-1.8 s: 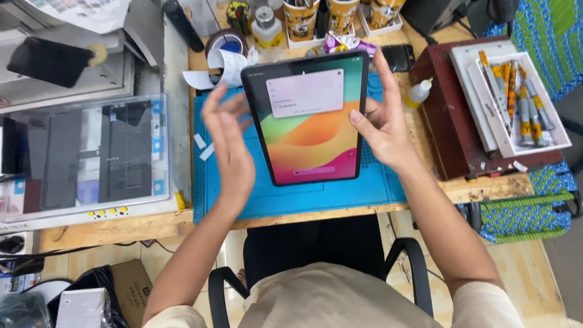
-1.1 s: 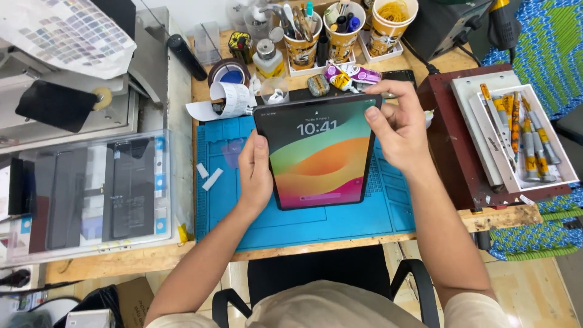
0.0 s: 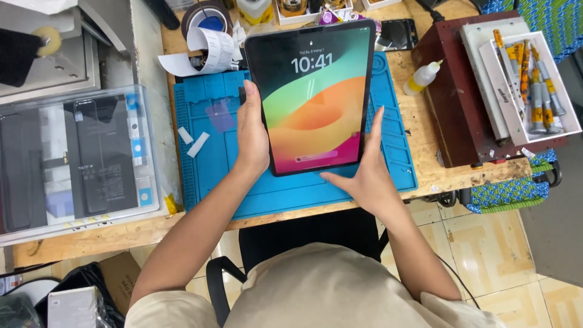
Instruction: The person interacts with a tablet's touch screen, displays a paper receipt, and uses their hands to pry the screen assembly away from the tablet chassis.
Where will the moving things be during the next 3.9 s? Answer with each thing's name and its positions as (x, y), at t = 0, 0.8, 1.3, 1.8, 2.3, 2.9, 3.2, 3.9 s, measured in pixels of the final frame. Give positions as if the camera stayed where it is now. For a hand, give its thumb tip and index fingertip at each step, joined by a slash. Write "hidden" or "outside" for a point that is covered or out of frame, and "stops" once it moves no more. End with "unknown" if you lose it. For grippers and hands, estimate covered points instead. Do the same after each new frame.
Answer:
dark gray tablet: (312, 100) (311, 105) (313, 116) (322, 118) (298, 99) (279, 93) (225, 94) (333, 127)
left hand: (250, 87)/(289, 93) (251, 82)/(284, 86) (265, 74)/(280, 86) (268, 72)/(290, 87) (235, 67)/(253, 54) (220, 76)/(228, 54) (192, 74)/(200, 50) (249, 82)/(268, 99)
right hand: (319, 176)/(384, 104) (355, 136)/(367, 100) (374, 127)/(373, 102) (372, 109)/(372, 100) (352, 79)/(346, 71) (366, 70)/(359, 76) (308, 83)/(311, 86) (390, 83)/(369, 80)

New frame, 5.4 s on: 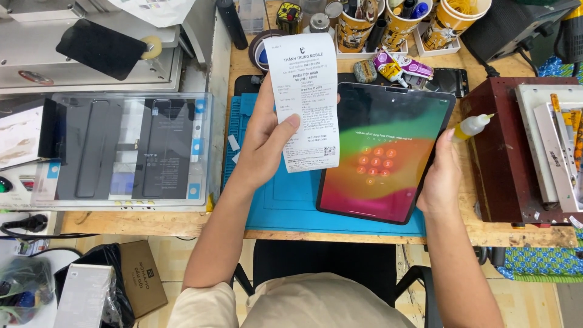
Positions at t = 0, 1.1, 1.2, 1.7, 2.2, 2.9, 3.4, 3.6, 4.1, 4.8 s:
dark gray tablet: (383, 153) (386, 156) (385, 156) (372, 151) (362, 149) stops
white paper receipt: (305, 102) (306, 102) (302, 102) (267, 108) stops
left hand: (298, 115)/(284, 62) (297, 121)/(282, 68) (292, 117)/(279, 67) (304, 110)/(326, 89) (307, 117)/(317, 97) (308, 118)/(324, 99) (306, 119)/(319, 98) (306, 118)/(318, 97) (305, 120)/(313, 100) (303, 120)/(312, 99)
right hand: (451, 132)/(427, 123) (456, 131)/(419, 133) (455, 134)/(419, 133) (449, 129)/(420, 112) (356, 145)/(432, 111) (376, 149)/(423, 111) (364, 162)/(428, 115) (361, 164)/(426, 116) (380, 156)/(421, 116) (423, 168)/(412, 164)

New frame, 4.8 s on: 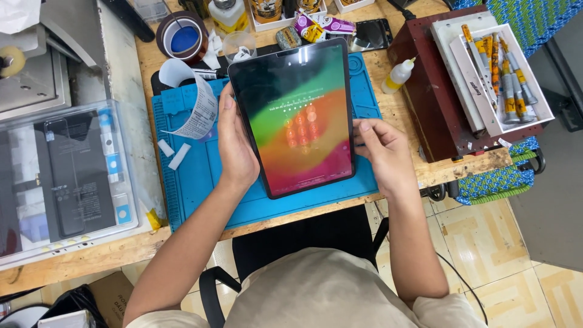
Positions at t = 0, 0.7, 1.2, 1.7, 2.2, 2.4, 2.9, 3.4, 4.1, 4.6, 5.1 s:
dark gray tablet: (296, 120) (295, 117) (296, 113) (295, 114) (286, 122) (279, 126) (268, 137) (220, 135) (283, 111) (282, 111) (280, 118)
left hand: (226, 100)/(234, 76) (232, 100)/(240, 76) (234, 99)/(238, 75) (243, 94)/(239, 78) (233, 87)/(232, 74) (229, 95)/(232, 80) (221, 85)/(233, 80) (194, 89)/(192, 63) (208, 91)/(213, 72) (216, 99)/(226, 80) (212, 105)/(225, 84)
right hand: (363, 122)/(353, 121) (353, 130)/(353, 125) (349, 129)/(352, 127) (357, 125)/(352, 128) (371, 149)/(363, 154) (375, 160)/(367, 165) (376, 147)/(370, 150) (301, 97)/(298, 97) (370, 59)/(333, 50) (318, 115)/(331, 54) (326, 169)/(338, 118)

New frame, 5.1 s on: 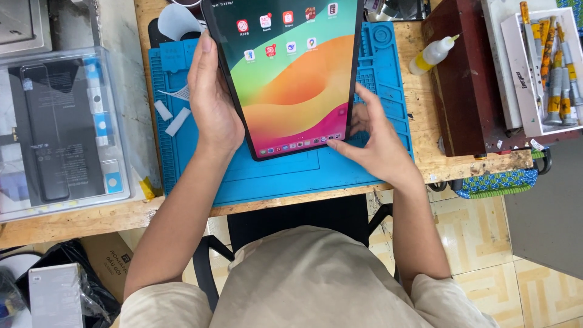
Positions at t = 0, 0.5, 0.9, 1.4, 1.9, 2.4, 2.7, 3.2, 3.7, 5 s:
dark gray tablet: (287, 75) (288, 75) (295, 69) (306, 68) (305, 68) (311, 72) (308, 70) (286, 59) (294, 62) (326, 98)
left hand: (208, 49)/(226, 24) (207, 49)/(221, 19) (224, 46)/(232, 15) (234, 57)/(234, 18) (223, 60)/(230, 19) (231, 65)/(241, 28) (225, 65)/(237, 30) (199, 64)/(208, 29) (213, 56)/(230, 19) (248, 62)/(258, 39)
right hand: (331, 141)/(353, 84) (347, 122)/(347, 88) (359, 113)/(357, 77) (375, 70)/(381, 36) (390, 69)/(381, 41) (369, 77)/(380, 47) (386, 70)/(380, 47) (321, 153)/(356, 92) (362, 120)/(378, 81) (415, 90)/(424, 24)

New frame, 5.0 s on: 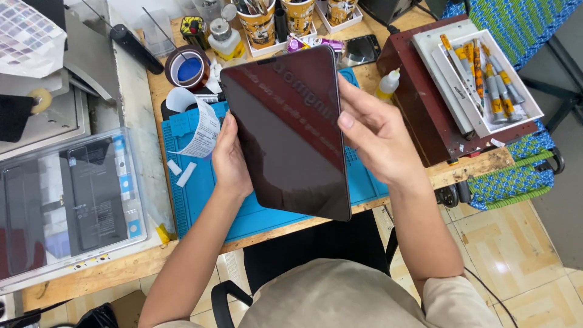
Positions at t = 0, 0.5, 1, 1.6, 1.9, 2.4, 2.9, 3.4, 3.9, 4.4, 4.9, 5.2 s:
dark gray tablet: (290, 135) (289, 148) (256, 180) (263, 175) (263, 180) (280, 172) (296, 182) (287, 185) (271, 187) (267, 192) stops
larger translucent purple plastic sheet: hidden hidden (213, 138) (213, 138) (213, 138) (213, 138) (213, 138) (213, 138) (213, 138) (213, 138) (188, 116) (201, 142)
left hand: (231, 120)/(238, 102) (234, 143)/(207, 122) (258, 190)/(177, 183) (264, 181)/(251, 177) (265, 188)/(252, 183) (265, 199)/(250, 202) (271, 207)/(258, 210) (265, 212)/(257, 217) (259, 212)/(249, 213) (254, 215)/(245, 216) (253, 217)/(241, 220) (253, 212)/(240, 217)
right hand: (341, 118)/(338, 74) (296, 133)/(262, 92) (239, 183)/(201, 166) (308, 172)/(282, 165) (337, 186)/(302, 169) (340, 197)/(309, 168) (442, 40)/(440, 27) (305, 92)/(307, 88) (217, 124)/(197, 115) (219, 139)/(201, 115) (184, 113)/(174, 108) (205, 129)/(185, 111)

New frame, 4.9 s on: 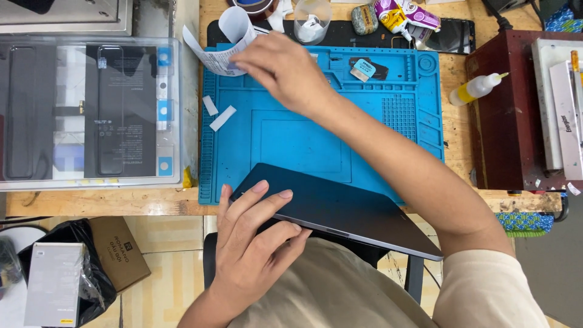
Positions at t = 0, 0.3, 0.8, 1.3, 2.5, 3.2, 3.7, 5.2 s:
dark gray tablet: (332, 210) (332, 208) (334, 208) (334, 210) (342, 195) (345, 199) (343, 201) (369, 206)
small translucent purple plastic pick: hidden hidden (317, 82) (324, 70) (375, 257) (371, 254) (359, 254) (418, 270)
larger translucent purple plastic sheet: (236, 67) (238, 102) stops
left hand: (306, 227)/(295, 229) (309, 222)/(297, 227) (307, 223)/(297, 227) (308, 221)/(295, 225) (319, 221)/(305, 220) (322, 224)/(306, 226) (323, 227)/(307, 229) (313, 235)/(297, 228)
right hand: (242, 68)/(232, 58) (259, 94)/(241, 65) (316, 83)/(317, 75) (316, 78)/(318, 73) (393, 254)/(391, 236) (395, 244)/(386, 238) (384, 242)/(378, 246) (456, 253)/(461, 252)

